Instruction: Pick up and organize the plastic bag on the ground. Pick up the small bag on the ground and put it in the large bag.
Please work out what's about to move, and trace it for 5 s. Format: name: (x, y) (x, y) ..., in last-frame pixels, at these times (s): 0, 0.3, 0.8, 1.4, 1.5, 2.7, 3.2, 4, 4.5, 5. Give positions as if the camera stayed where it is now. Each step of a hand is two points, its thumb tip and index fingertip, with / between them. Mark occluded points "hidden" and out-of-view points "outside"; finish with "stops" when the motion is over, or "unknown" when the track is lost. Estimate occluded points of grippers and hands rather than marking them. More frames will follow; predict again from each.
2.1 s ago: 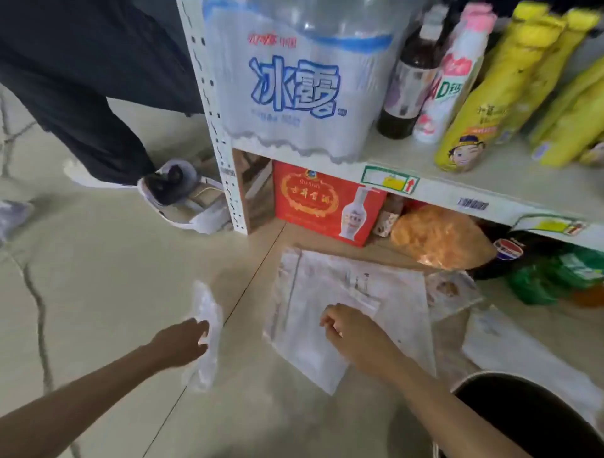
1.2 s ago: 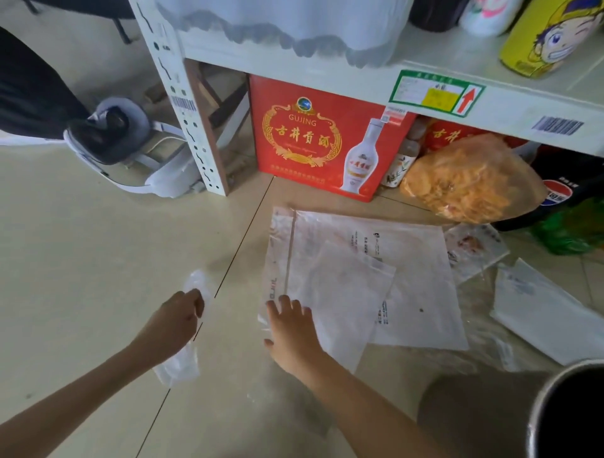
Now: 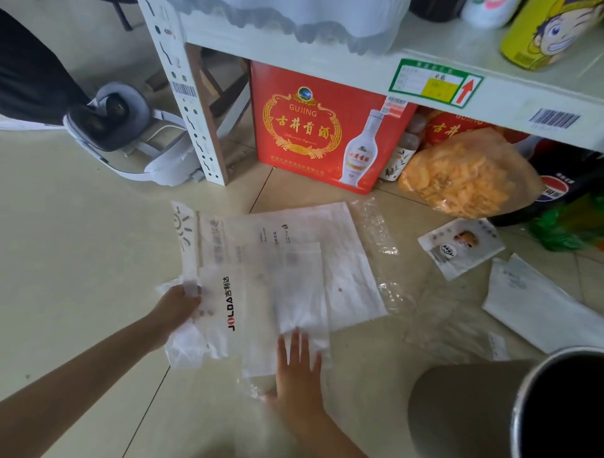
small crumpled plastic bag: (183, 338) (183, 338) (193, 338) (203, 327) (201, 330) hidden hidden hidden hidden hidden
frosted bag with sun logo: (231, 281) (231, 281) (218, 230) (239, 217) (240, 221) (308, 72) (380, 177) (405, 201) (398, 198) (475, 195)
small frosted plastic bag: (285, 312) (292, 297) (233, 273) hidden hidden hidden hidden hidden hidden hidden
large white printed bag: (307, 266) (308, 266) (295, 259) (305, 258) (308, 259) (294, 189) (370, 246) (375, 263) (385, 261) (445, 267)
clear plastic wrap with label: (458, 335) (458, 335) (458, 335) (458, 335) (458, 335) (365, 301) (413, 278) (400, 272) (397, 278) (462, 310)
small snack packet: (462, 246) (462, 246) (462, 246) (462, 246) (462, 246) (462, 246) (462, 246) (462, 246) (448, 244) (471, 246)
left hand: (195, 301)/(212, 301) (195, 301)/(211, 301) (228, 269)/(227, 281) (216, 268)/(223, 269) (219, 270)/(223, 271) (263, 147)/(255, 150) (336, 193)/(349, 178) (378, 213)/(380, 206) (372, 217)/(374, 214) (485, 243)/(473, 218)
right hand: (246, 421)/(284, 358) (276, 370)/(282, 361) (209, 321)/(210, 289) (411, 321)/(426, 317) (408, 324)/(419, 321) (276, 143)/(257, 95) (480, 233)/(479, 243) (445, 283)/(447, 259) (469, 257)/(472, 260) (478, 281)/(460, 262)

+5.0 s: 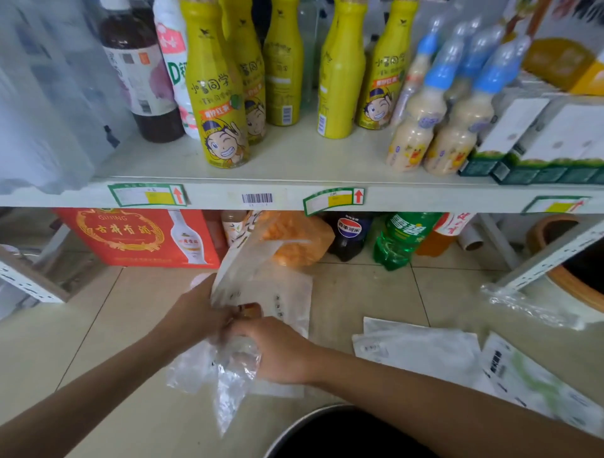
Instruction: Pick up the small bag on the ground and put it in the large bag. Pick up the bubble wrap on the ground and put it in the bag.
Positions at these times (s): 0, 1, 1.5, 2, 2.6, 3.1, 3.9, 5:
frosted bag with sun logo: (242, 264) (302, 295) (346, 296) (366, 296) (409, 292) (404, 301) (398, 297) (437, 227)
large white printed bag: (269, 326) (322, 350) (355, 352) (343, 371) (400, 370) (394, 362) (395, 347) (456, 346)
clear plastic wrap with label: (231, 382) (254, 392) (295, 369) hidden hidden hidden hidden hidden
small snack packet: (245, 312) (284, 341) hidden hidden hidden hidden hidden hidden
plain white folded bag: (420, 351) (420, 351) (358, 345) (376, 366) (431, 369) (415, 363) (433, 378) hidden
white and green pouch: (538, 385) (538, 385) (538, 385) (538, 385) (390, 337) (382, 360) (380, 363) (426, 316)
clear empty plastic bottle: (530, 307) (530, 307) (530, 307) (530, 307) (530, 307) (530, 307) (533, 331) (407, 279)
left hand: (242, 310)/(238, 287) (267, 329)/(275, 302) (359, 315)/(345, 316) (340, 324)/(351, 305) (403, 299)/(395, 299) (378, 329)/(374, 316) (374, 324)/(373, 310) (410, 279)/(424, 267)
right hand: (238, 349)/(224, 335) (401, 392)/(395, 380) (322, 356)/(315, 343) (478, 427)/(503, 400) (392, 361)/(384, 337) (377, 350)/(368, 330) (505, 333)/(506, 303) (436, 306)/(438, 249)

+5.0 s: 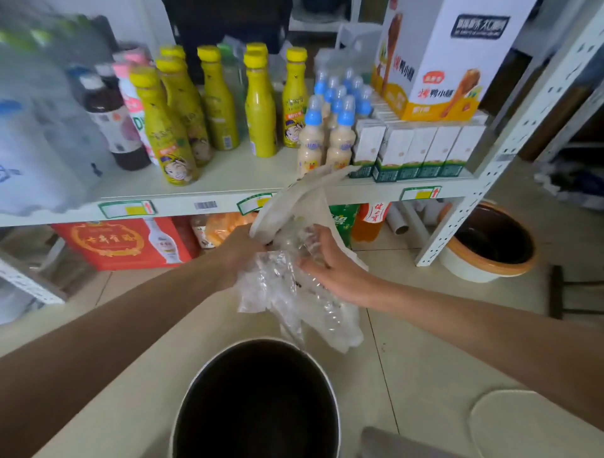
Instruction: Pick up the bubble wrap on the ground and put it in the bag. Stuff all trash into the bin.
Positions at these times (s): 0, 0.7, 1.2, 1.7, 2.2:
frosted bag with sun logo: (293, 212) (136, 349) (246, 375) (259, 377) (256, 418)
large white printed bag: (307, 279) outside (260, 432) (273, 422) (281, 455)
white and green pouch: (321, 274) outside hidden hidden hidden
clear empty plastic bottle: (307, 250) outside (246, 446) (261, 444) (268, 433)
left hand: (276, 242)/(284, 235) (74, 418)/(62, 457) (206, 435)/(221, 411) (236, 411)/(242, 396) (263, 456)/(233, 428)
right hand: (294, 257)/(303, 226) outside/(189, 318) outside/(260, 395) (259, 447)/(270, 394) (267, 445)/(283, 392)

